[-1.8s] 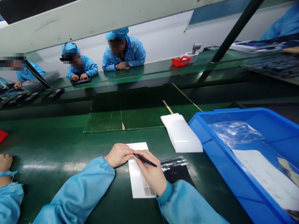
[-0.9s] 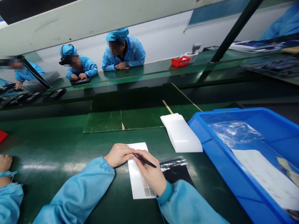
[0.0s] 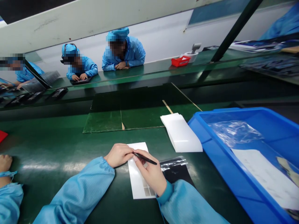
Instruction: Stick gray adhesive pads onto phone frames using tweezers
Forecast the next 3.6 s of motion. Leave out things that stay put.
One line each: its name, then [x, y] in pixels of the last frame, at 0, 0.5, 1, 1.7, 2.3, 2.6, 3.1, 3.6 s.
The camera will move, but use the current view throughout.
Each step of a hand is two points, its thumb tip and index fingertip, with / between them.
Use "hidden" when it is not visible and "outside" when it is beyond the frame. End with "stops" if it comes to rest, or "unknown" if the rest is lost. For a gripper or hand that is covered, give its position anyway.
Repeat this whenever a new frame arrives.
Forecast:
black tweezers: [145, 158] [144, 161] [144, 164] [141, 166] [143, 165] [143, 163] [144, 163] [144, 160]

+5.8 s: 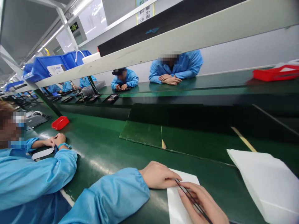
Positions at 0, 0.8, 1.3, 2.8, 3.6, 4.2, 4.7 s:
black tweezers: [192, 200] [199, 206] [198, 205] [192, 197] [181, 191] [179, 190] [178, 198]
left hand: [176, 182]/[180, 179] [173, 180]/[180, 180] [173, 179]/[179, 176] [172, 175]/[174, 157] [172, 172]/[173, 159] [170, 174]/[174, 172] [172, 175]/[176, 176]
right hand: [181, 191]/[180, 183] [184, 191]/[182, 186] [183, 191]/[182, 186] [185, 195]/[183, 174] [179, 192]/[177, 186] [179, 192]/[177, 196] [176, 193]/[179, 206]

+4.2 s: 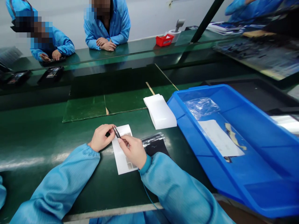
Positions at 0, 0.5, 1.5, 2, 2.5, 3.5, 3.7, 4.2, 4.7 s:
left hand: [113, 131]/[116, 128] [115, 131]/[118, 130] [114, 131]/[117, 128] [114, 132]/[118, 130] [114, 132]/[117, 130] [118, 135]/[118, 136] [117, 135]/[118, 136] [118, 134]/[118, 137] [116, 134]/[116, 136]
right hand: [120, 140]/[119, 143] [118, 141]/[121, 148] [119, 141]/[121, 141] [119, 141]/[120, 140] [120, 139]/[118, 136] [119, 140]/[116, 137] [120, 139]/[116, 139] [119, 140]/[116, 138] [122, 137]/[117, 136]

